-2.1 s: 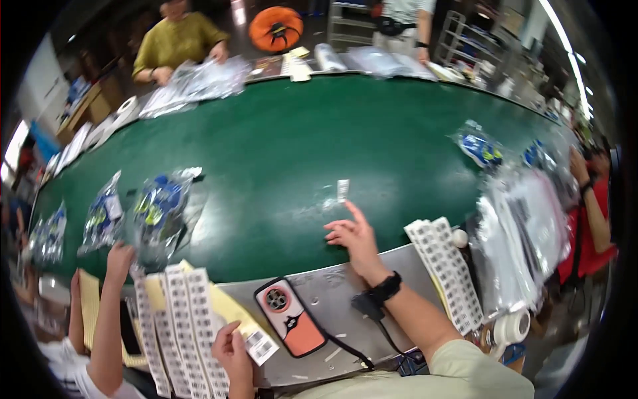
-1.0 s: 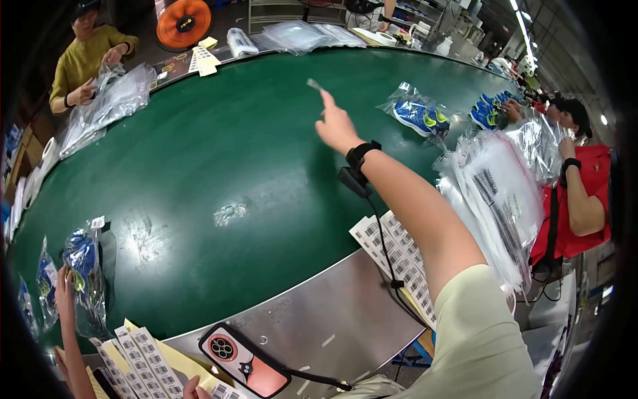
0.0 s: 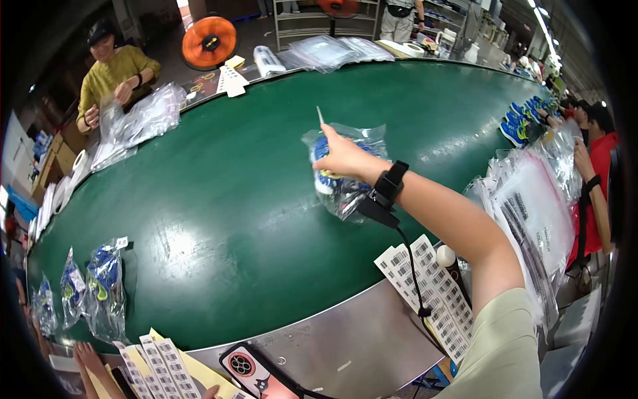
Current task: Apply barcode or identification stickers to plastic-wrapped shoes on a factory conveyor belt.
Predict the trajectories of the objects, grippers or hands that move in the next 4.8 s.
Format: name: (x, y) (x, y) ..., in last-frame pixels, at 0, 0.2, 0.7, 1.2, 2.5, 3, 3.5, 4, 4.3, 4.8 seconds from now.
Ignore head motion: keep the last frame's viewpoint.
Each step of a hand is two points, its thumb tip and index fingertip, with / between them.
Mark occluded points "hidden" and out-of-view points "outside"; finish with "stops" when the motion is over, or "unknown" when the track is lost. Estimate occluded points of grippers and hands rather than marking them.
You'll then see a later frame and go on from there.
bagged pair of blue shoes: (344, 172) (260, 205) (247, 208) (219, 243) stops
yellow sticker backing strip: (197, 371) (205, 374) (212, 371) (214, 372) (207, 371) (216, 376) (227, 357) (224, 358) (216, 358) (199, 358)
white barcode sticker: (320, 115) (287, 44) (292, 111) (316, 119) (266, 149) stops
white barcode sticker: hidden outside outside outside outside (271, 396) (278, 389) (284, 387) (277, 383) (260, 379)
white barcode sticker: hidden (240, 398) (246, 397) (248, 398) (241, 395) (256, 387) (266, 383) (275, 381) hidden hidden
left hand: (217, 395)/(217, 387) (220, 395)/(217, 387) (227, 395)/(223, 386) (228, 397)/(225, 388) (221, 393)/(222, 386) (232, 387)/(230, 375) (268, 387)/(259, 373) (273, 386)/(265, 376) (275, 391)/(268, 383) (259, 389)/(249, 380)
right hand: (322, 159)/(325, 125) (297, 100)/(305, 66) (278, 147)/(292, 119) (323, 124)/(325, 122) (280, 171)/(277, 155) (265, 380)/(267, 381) (278, 376)/(279, 377) (285, 373)/(277, 370) (283, 377)/(279, 375) (270, 374)/(271, 374)

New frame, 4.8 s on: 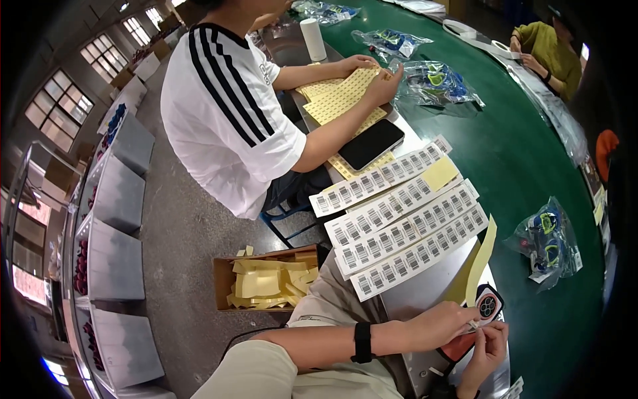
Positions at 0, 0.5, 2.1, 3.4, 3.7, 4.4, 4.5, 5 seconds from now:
yellow sticker backing strip: (481, 261) (480, 250) (476, 261) (467, 267) (471, 265) (477, 265) (474, 270) (468, 250)
white barcode sticker: (475, 326) (463, 302) (515, 320) hidden hidden hidden (554, 335) (560, 321)
white barcode sticker: hidden hidden hidden (429, 331) (438, 328) (441, 328) (431, 329) (422, 300)
left hand: (467, 329)/(475, 318) (459, 317)/(473, 301) (455, 314)/(464, 299) (436, 316)/(444, 306) (443, 315)/(450, 305) (450, 317)/(456, 307) (440, 314)/(445, 306) (433, 279)/(435, 279)
right hand: (478, 332)/(479, 335) (476, 316)/(478, 311) (510, 336)/(511, 333) unknown

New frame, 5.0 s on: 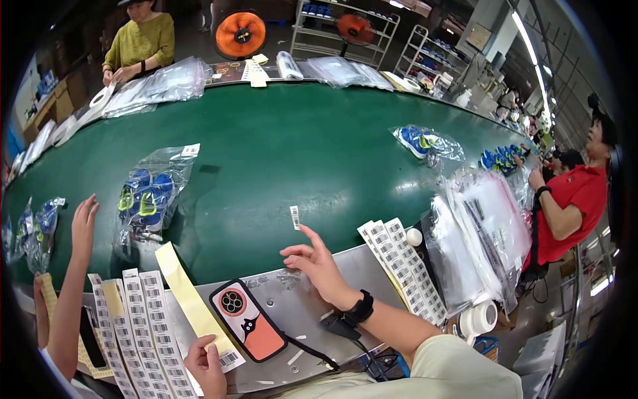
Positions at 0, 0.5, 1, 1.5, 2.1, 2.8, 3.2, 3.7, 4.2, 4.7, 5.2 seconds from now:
bagged pair of blue shoes: (424, 143) (424, 143) (418, 149) (362, 167) (248, 201) (233, 209) (226, 210) (210, 210) stops
yellow sticker backing strip: (194, 304) (163, 305) (166, 290) (180, 300) (189, 310) (187, 307) (188, 310) (212, 302) (210, 305) (202, 308) (207, 309)
white barcode sticker: (295, 216) (406, 106) (431, 143) (326, 129) (282, 128) (273, 163) (269, 170) (251, 174) stops
white barcode sticker: (229, 359) hidden hidden hidden (234, 356) (233, 359) (233, 358) (254, 337) (262, 333) (256, 333) (255, 339)
left hand: (211, 347)/(213, 342) (93, 213)/(94, 194) (97, 218)/(99, 201) (232, 364)/(228, 353) (221, 352)/(215, 341) (220, 354)/(214, 343) (221, 352)/(215, 342) (236, 328)/(235, 318) (256, 340)/(247, 326) (255, 340)/(251, 328) (253, 343)/(248, 333)
right hand: (292, 258)/(300, 227) (387, 131)/(407, 113) (426, 168)/(432, 147) (331, 157)/(329, 133) (282, 174)/(286, 145) (279, 163)/(278, 164) (276, 169)/(284, 154) (264, 335)/(265, 331) (266, 327)/(262, 322) (270, 329)/(265, 324) (271, 334)/(265, 329)

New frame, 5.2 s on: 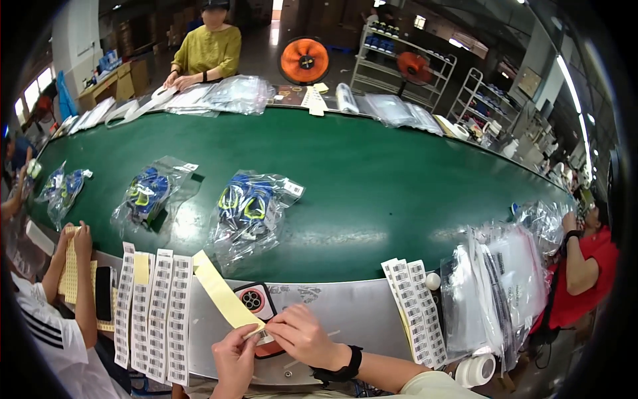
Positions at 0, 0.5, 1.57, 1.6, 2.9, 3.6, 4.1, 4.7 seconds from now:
yellow sticker backing strip: (225, 296) (236, 294) (245, 301) (244, 301) outside hidden hidden hidden
white barcode sticker: (259, 334) hidden hidden hidden (330, 247) (329, 244) (330, 241) (336, 243)
left hand: (257, 338)/(255, 328) (254, 333)/(254, 323) (269, 347)/(269, 326) (269, 347)/(270, 325) outside (194, 281)/(200, 285) (233, 244)/(235, 241) (218, 244)/(218, 240)
right hand: (275, 333)/(272, 327) (273, 338)/(273, 332) (288, 348)/(287, 341) (289, 346)/(288, 340) (348, 259)/(339, 250) (339, 265)/(335, 250) (338, 266)/(336, 249) (341, 268)/(340, 250)

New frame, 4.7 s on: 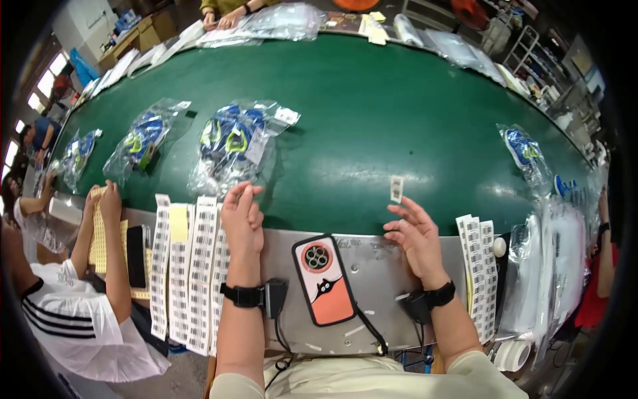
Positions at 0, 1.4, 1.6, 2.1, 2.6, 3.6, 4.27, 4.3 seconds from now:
white barcode sticker: (397, 189) (381, 191) stops
right hand: (402, 222)/(401, 198) (387, 228)/(385, 202) (387, 227)/(386, 201) (385, 227)/(384, 202) stops

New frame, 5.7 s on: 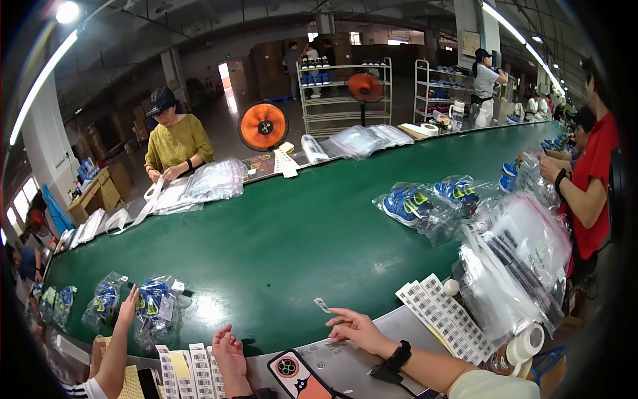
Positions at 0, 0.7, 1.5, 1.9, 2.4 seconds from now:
white barcode sticker: (322, 304) (322, 303) (332, 296) stops
left hand: (228, 334)/(224, 328) (232, 330)/(231, 326) (237, 325)/(238, 320) stops

